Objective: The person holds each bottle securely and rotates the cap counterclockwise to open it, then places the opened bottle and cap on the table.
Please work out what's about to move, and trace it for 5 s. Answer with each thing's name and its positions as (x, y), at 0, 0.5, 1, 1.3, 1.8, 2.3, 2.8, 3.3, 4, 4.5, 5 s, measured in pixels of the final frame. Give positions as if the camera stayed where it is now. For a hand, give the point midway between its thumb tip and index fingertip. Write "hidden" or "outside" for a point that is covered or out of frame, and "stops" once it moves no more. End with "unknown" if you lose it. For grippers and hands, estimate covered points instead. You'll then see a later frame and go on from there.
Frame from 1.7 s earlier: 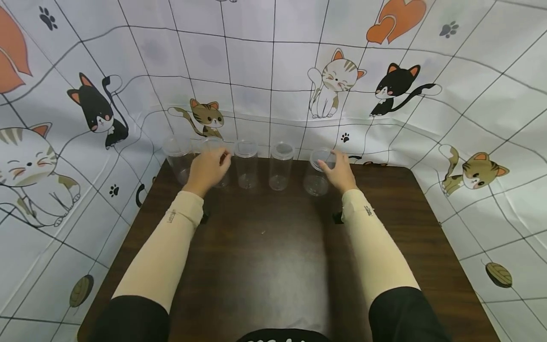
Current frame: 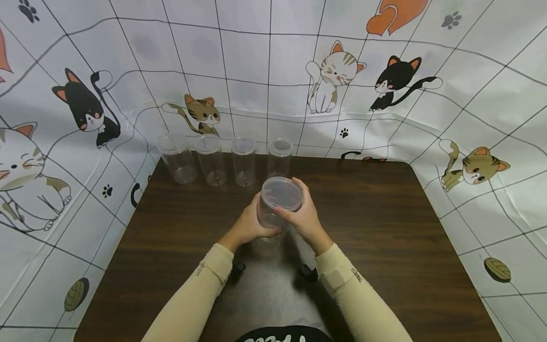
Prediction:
large translucent round lid: (282, 194) (286, 193) (285, 195) (284, 191) (283, 187) (285, 190) (278, 188) (281, 193) (272, 184) (281, 193) (274, 185)
left hand: (272, 209) (274, 209) (276, 211) (276, 208) (275, 207) (275, 209) (270, 206) (270, 210) (263, 201) (271, 209) (265, 201)

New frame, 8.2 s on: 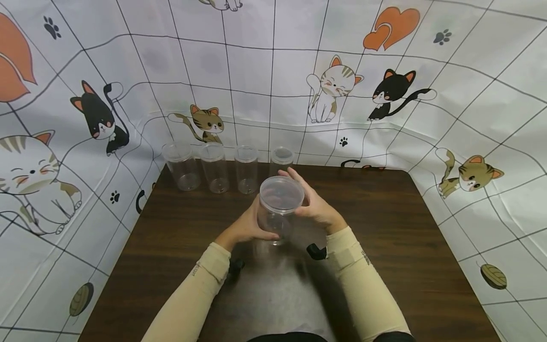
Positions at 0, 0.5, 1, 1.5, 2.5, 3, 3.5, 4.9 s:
wide clear plastic jar: (276, 217) (268, 206) (275, 218) (269, 210) (274, 218) (265, 207) (268, 208) (267, 211)
large translucent round lid: (282, 194) (270, 183) (280, 196) (271, 186) (278, 196) (267, 184) (272, 186) (269, 190)
left hand: (270, 211) (262, 202) (270, 214) (263, 206) (267, 211) (259, 202) (263, 204) (260, 207)
right hand: (288, 186) (280, 190) (280, 193) (286, 187) (280, 191) (280, 185) (274, 186) (274, 191)

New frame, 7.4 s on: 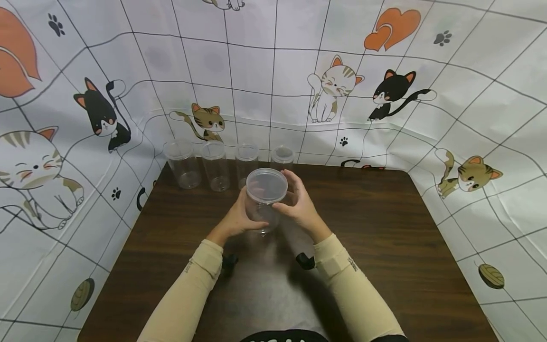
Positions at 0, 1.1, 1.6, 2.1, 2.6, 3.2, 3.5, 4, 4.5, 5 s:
wide clear plastic jar: (265, 207) (274, 220) (264, 208) (267, 211) (271, 217) (266, 208) (268, 212) (271, 216) (264, 207) (267, 211)
large translucent round lid: (267, 185) (278, 199) (266, 186) (270, 190) (275, 194) (268, 186) (270, 191) (273, 194) (264, 185) (269, 190)
left hand: (258, 203) (268, 214) (257, 203) (262, 207) (265, 212) (261, 204) (262, 207) (264, 210) (259, 204) (261, 207)

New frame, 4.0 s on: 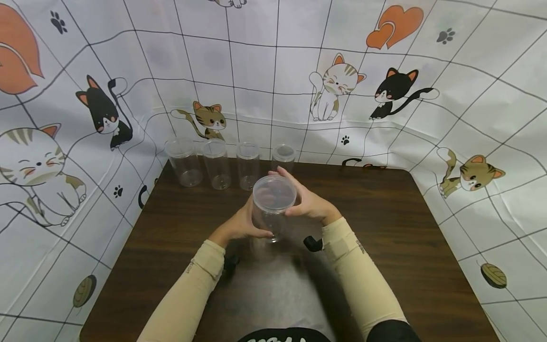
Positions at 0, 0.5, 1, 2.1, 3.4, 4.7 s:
wide clear plastic jar: (272, 215) (265, 205) (268, 209) (269, 206) (262, 204) (188, 191)
large translucent round lid: (274, 193) (266, 184) (271, 189) (295, 177) (349, 197) (350, 197)
left hand: (265, 209) (260, 202) (262, 205) (265, 206) (256, 204) (186, 192)
right hand: (278, 188) (277, 188) (273, 187) (301, 167) (342, 195) (344, 195)

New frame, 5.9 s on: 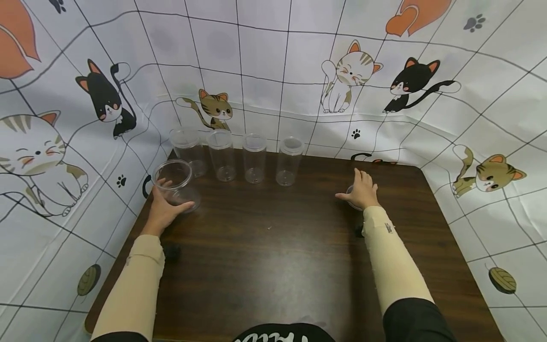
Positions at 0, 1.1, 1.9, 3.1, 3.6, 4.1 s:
slim clear plastic jar: (288, 165) (286, 167) (299, 176) (287, 197) (287, 199) (287, 203)
small translucent round lid: (291, 145) (292, 147) (304, 154) (281, 171) (281, 174) (284, 178)
left hand: (177, 190) (177, 191) (178, 170) (285, 169) (286, 174) (289, 178)
right hand: (342, 181) (286, 164) (296, 172) (281, 188) stops

